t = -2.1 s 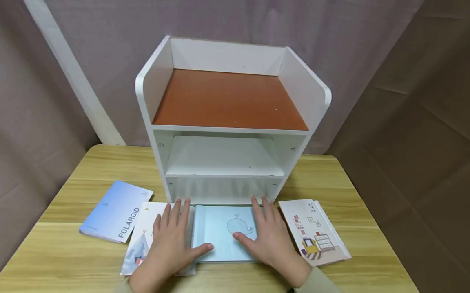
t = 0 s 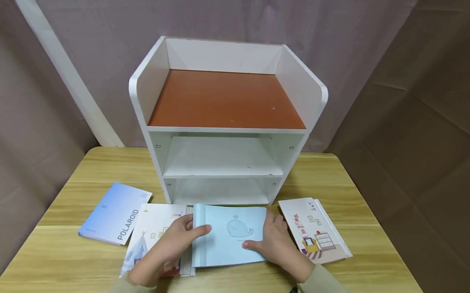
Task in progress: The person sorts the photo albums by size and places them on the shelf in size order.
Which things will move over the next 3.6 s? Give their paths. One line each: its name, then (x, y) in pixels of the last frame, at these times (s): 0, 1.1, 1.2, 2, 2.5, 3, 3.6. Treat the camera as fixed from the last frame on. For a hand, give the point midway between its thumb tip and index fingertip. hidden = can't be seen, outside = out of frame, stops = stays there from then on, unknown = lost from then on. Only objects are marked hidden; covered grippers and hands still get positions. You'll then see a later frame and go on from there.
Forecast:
light blue whale photo album: (230, 234) (223, 234) (221, 234) (219, 225) (221, 224) (227, 207) (233, 168)
left hand: (213, 218) (205, 216) (203, 216) (194, 209) (194, 208) (193, 204) (195, 186)
right hand: (264, 224) (266, 215) (266, 214) (264, 216) (268, 217) (281, 200) (292, 164)

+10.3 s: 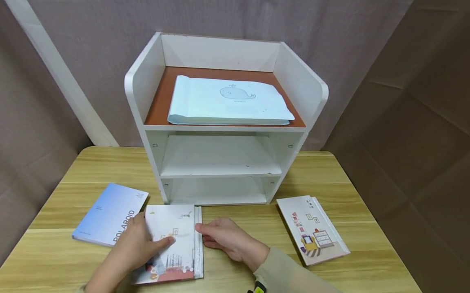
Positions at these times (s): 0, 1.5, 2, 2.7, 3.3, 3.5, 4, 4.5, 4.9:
white photo album with tent illustration: (170, 243) (208, 219) (214, 200) (211, 195) (199, 175) (198, 171) (196, 171) (196, 168) (195, 159)
left hand: (168, 225) (192, 209) (204, 211) (201, 208) (192, 190) (191, 187) (189, 189) (190, 187) (189, 183)
right hand: (205, 230) (236, 206) (244, 190) (241, 182) (232, 197) (230, 197) (229, 193) (227, 190) (225, 186)

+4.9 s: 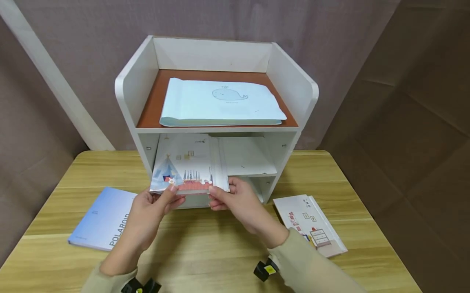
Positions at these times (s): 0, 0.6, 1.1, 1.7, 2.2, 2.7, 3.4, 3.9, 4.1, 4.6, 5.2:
white photo album with armchair and dresser illustration: (309, 226) (309, 226) (309, 226) (309, 226) (309, 226) (309, 226) (309, 226) (309, 226) (305, 229) (304, 229) (298, 231)
left hand: (184, 184) (184, 179) (184, 178) (197, 192) (215, 205) (235, 214) (259, 223) (282, 227) (289, 229) (296, 235) (291, 235)
right hand: (220, 187) (220, 181) (220, 181) (234, 188) (255, 195) (279, 203) (301, 205) (318, 205) (320, 206) (321, 210) (318, 213)

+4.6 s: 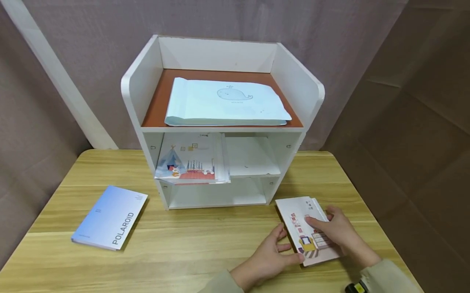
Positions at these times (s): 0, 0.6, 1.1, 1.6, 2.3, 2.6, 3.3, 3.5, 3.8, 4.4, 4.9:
white photo album with armchair and dresser illustration: (308, 230) (302, 232) (297, 235) (290, 235) (274, 223) (268, 215) (257, 209) (254, 208) (253, 207) (246, 191) (252, 178)
left hand: (299, 236) (294, 236) (283, 239) (274, 237) (266, 226) (262, 223) (255, 218) (253, 217) (252, 215) (247, 202) (247, 199)
right hand: (325, 212) (321, 215) (314, 217) (306, 214) (297, 204) (294, 198) (282, 189) (280, 188) (279, 190) (273, 206) (277, 192)

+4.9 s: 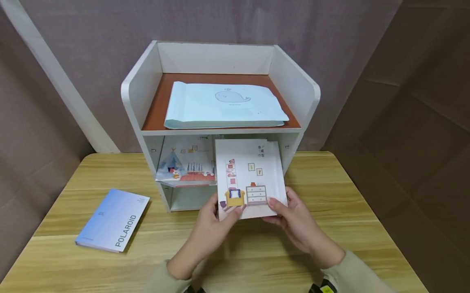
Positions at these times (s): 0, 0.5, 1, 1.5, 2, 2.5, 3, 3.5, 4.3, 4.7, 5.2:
white photo album with armchair and dresser illustration: (250, 178) (249, 167) (248, 164) (248, 164) (248, 160) (247, 156) stops
left hand: (246, 200) (244, 192) (245, 187) (246, 187) (247, 183) (248, 176) (247, 174) (242, 181) (187, 210) (144, 206) (124, 206)
right hand: (277, 192) (277, 180) (276, 177) (272, 186) (273, 180) (271, 176) (268, 176) (266, 181) (226, 204) (193, 209) (170, 213)

